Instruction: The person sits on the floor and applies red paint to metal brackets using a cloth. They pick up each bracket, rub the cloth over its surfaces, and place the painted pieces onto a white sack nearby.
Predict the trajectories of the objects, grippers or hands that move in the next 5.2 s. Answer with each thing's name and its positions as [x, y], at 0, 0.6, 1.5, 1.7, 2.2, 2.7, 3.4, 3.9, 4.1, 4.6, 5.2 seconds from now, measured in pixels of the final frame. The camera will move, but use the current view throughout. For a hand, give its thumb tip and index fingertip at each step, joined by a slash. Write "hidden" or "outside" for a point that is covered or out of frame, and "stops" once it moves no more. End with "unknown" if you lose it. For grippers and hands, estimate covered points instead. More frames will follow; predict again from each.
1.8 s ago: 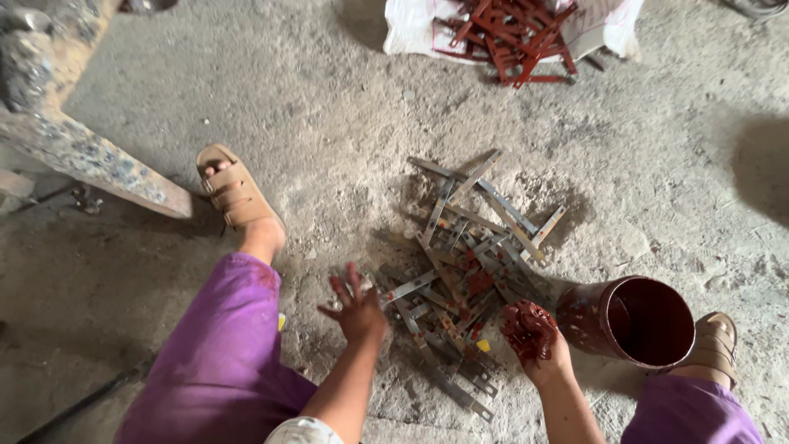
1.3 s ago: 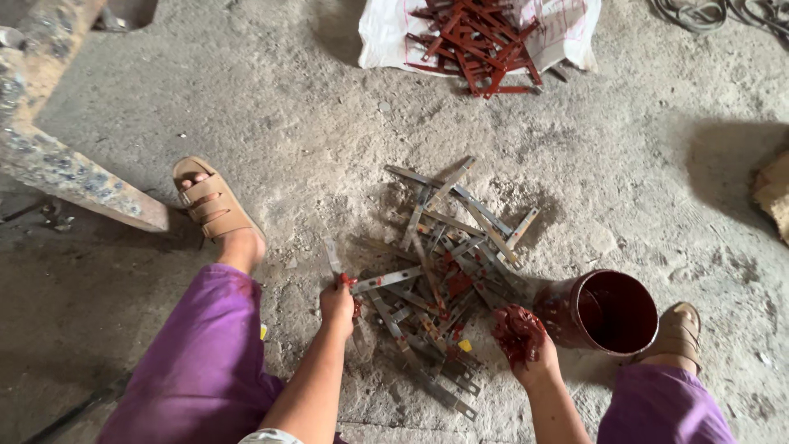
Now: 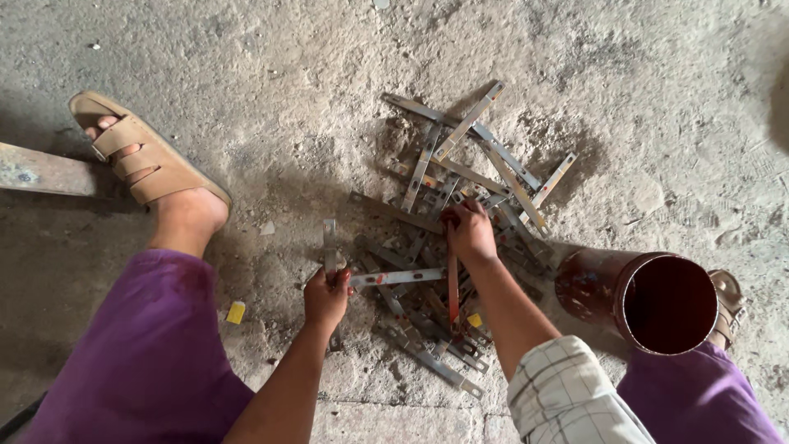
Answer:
red paint-soaked cloth: [456, 218] [460, 341] [441, 281] [374, 293] [404, 298] [373, 256] [393, 401] [665, 326] [610, 319] [420, 321] [473, 318]
H-shaped metal bracket: [394, 277] [393, 278] [393, 292] [403, 294] [400, 288] [373, 300] [407, 294] [428, 334] [433, 315] [428, 287] [427, 283]
left hand: [346, 273]/[344, 278] [348, 272]/[346, 277] [348, 291]/[361, 287] [351, 287]/[365, 287] [357, 289]/[360, 264] [361, 313]/[371, 283] [373, 292]/[374, 285] [420, 339]/[443, 337] [400, 315]/[405, 277] [396, 288]/[410, 280] [394, 273]/[406, 268]
right hand: [451, 222]/[446, 213] [456, 346]/[452, 345] [436, 282]/[437, 273] [371, 300]/[367, 285] [405, 299]/[402, 292] [366, 255]/[370, 250] [388, 416]/[382, 412] [666, 327]/[678, 309] [611, 310]/[613, 292] [415, 325]/[407, 308] [458, 333]/[457, 313]

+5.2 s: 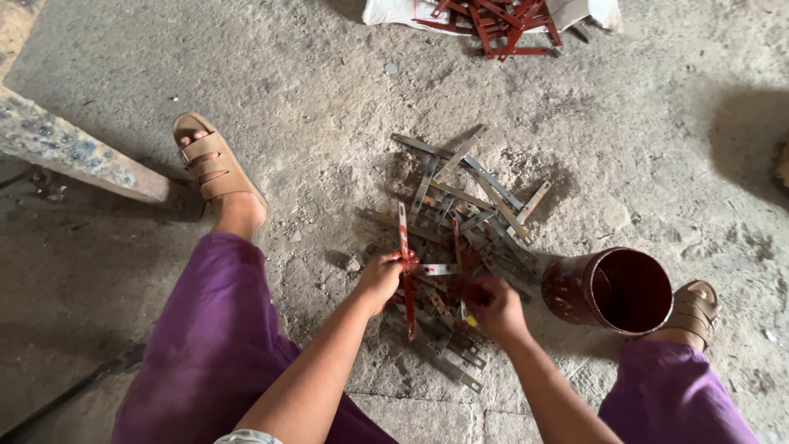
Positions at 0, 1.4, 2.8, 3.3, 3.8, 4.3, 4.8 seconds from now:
red paint-soaked cloth: [472, 291] [403, 272] [471, 307] [468, 265] [496, 307] [436, 344] [654, 299]
H-shaped metal bracket: [434, 269] [414, 285] [407, 284] [406, 279] [413, 269] [425, 262] [478, 221]
left hand: [407, 260]/[416, 256] [372, 277]/[379, 270] [372, 277]/[367, 276] [375, 275]/[368, 273] [374, 270]/[377, 269] [393, 264]/[398, 267] [459, 200]/[471, 207]
right hand: [461, 304]/[459, 288] [392, 280]/[387, 276] [468, 312]/[463, 301] [464, 276]/[459, 267] [487, 309]/[481, 302] [431, 357]/[426, 351] [635, 299]/[645, 282]

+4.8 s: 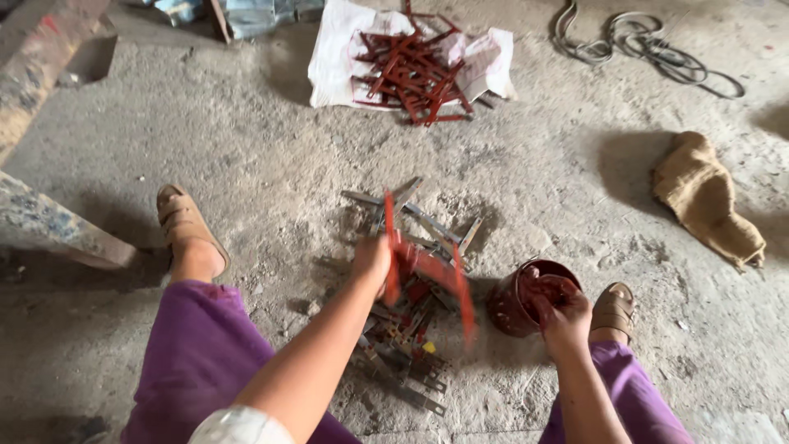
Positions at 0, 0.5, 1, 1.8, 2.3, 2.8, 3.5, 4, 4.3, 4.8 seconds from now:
red paint-soaked cloth: [547, 294] [596, 277] [530, 333] [478, 287] [485, 285] [443, 315] [412, 268] [409, 346] [422, 356] [366, 304]
H-shaped metal bracket: [428, 265] [438, 189] [449, 107] stops
H-shaped metal bracket: [378, 222] [378, 222] [378, 222] [378, 222] [360, 188] [369, 304] [367, 312] [365, 310] [364, 306] [383, 306]
left hand: [394, 232]/[405, 238] [424, 258]/[427, 255] [423, 294]/[417, 285] [352, 260]/[355, 276] [345, 189]/[341, 186] [333, 280]/[325, 278] [331, 307]/[325, 307] [332, 304]/[323, 306] [332, 296]/[329, 298] [346, 314]/[357, 297]
right hand: [534, 295]/[539, 281] [596, 271]/[596, 262] [535, 321]/[533, 313] [484, 282]/[482, 275] [490, 280]/[492, 271] [437, 316]/[437, 311] [413, 273]/[411, 262] [407, 338]/[398, 339] [419, 358]/[416, 359] [361, 309]/[356, 298]

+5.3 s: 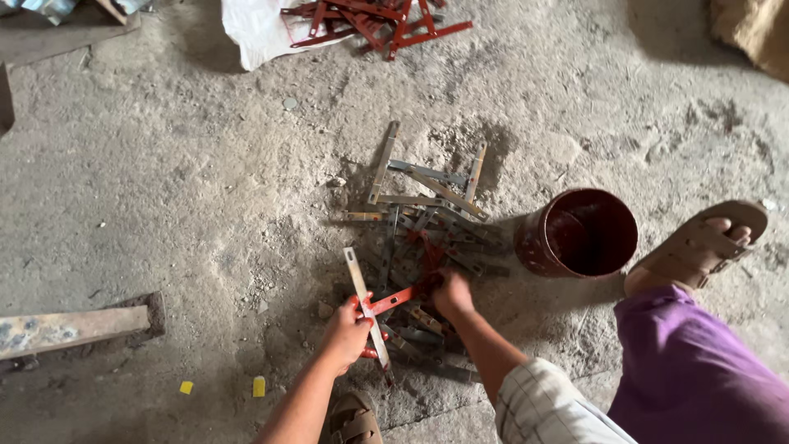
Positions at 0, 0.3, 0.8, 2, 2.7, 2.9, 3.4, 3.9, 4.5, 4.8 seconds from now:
red paint-soaked cloth: [434, 284] [394, 305] [382, 240] [474, 356] [498, 307] [553, 278] [472, 301] [420, 273] [375, 332] [370, 361]
H-shaped metal bracket: [393, 301] [413, 297] [413, 302] [416, 289] [432, 276] [409, 296] [395, 314] [398, 323] [383, 311] [379, 317]
left hand: [371, 319]/[371, 293] [380, 319]/[385, 305] [396, 324]/[395, 296] [389, 293]/[394, 293] [395, 306]/[403, 283] [393, 297]/[420, 280] [395, 323]/[383, 298] [383, 347]/[381, 329] [353, 302]/[359, 297] [343, 304]/[348, 301]
right hand: [434, 284]/[430, 275] [394, 306]/[389, 297] [382, 245]/[373, 233] [481, 355]/[478, 354] [501, 302]/[495, 288] [583, 267]/[560, 249] [467, 291]/[472, 280] [407, 271]/[409, 260] [378, 339]/[366, 325] [364, 379]/[353, 368]

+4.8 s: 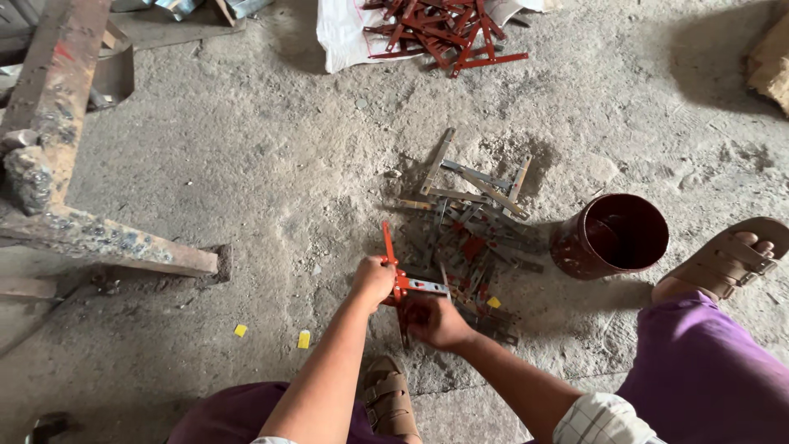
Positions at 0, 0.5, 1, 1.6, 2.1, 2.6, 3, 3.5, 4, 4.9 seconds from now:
red paint-soaked cloth: [417, 313] [438, 343] [416, 271] [405, 272] [499, 249] [516, 224] [582, 208] [500, 238] [538, 280] [602, 250]
H-shaped metal bracket: [422, 286] [414, 279] [432, 260] [445, 266] [440, 268] [443, 273] [434, 258] [430, 246] [381, 199] outside
left hand: [395, 266]/[398, 266] [374, 260]/[381, 266] [369, 254]/[379, 260] [374, 254]/[381, 260] [374, 247]/[383, 254] [371, 245]/[378, 253] [353, 234]/[360, 239] [353, 225]/[363, 232] [312, 222]/[324, 228] [417, 186]/[424, 183]
right hand: [410, 327]/[402, 316] [435, 355]/[431, 352] [416, 282]/[406, 270] [404, 294]/[391, 277] [500, 249]/[496, 236] [515, 237]/[513, 224] [578, 205]/[589, 195] [505, 250]/[495, 228] [529, 278]/[523, 272] [614, 236]/[611, 216]

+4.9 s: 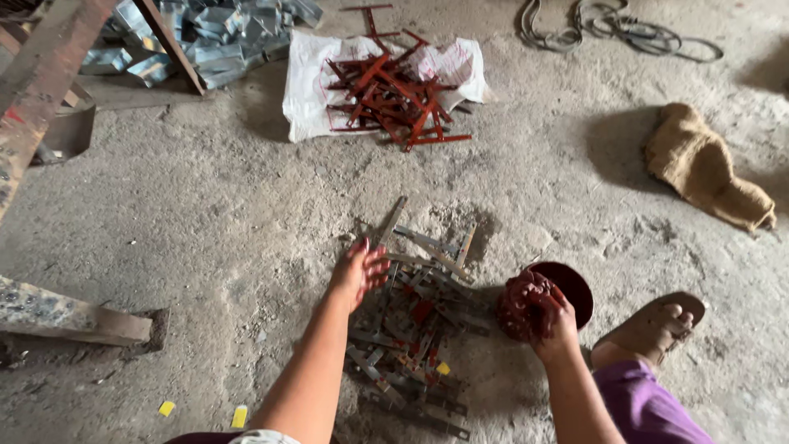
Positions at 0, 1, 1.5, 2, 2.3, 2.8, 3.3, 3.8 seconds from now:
red paint-soaked cloth: [526, 306] [515, 305] [530, 314] [517, 303] [510, 303] [474, 293] [438, 321] [446, 305]
H-shaped metal bracket: hidden hidden [375, 330] [374, 295] [360, 283] [372, 321] [352, 267] [346, 259]
left hand: [363, 243]/[371, 240] [365, 314]/[369, 329] [373, 302]/[374, 317] [364, 289]/[367, 292] [328, 278]/[334, 280] [307, 310]/[324, 303] [282, 283]/[296, 269] [279, 281]/[290, 269]
right hand: [535, 292]/[532, 274] [512, 300]/[510, 278] [528, 305]/[526, 286] [517, 295]/[518, 276] [504, 313]/[510, 284] [467, 296]/[464, 280] [441, 338]/[433, 322] [459, 323]/[443, 310]

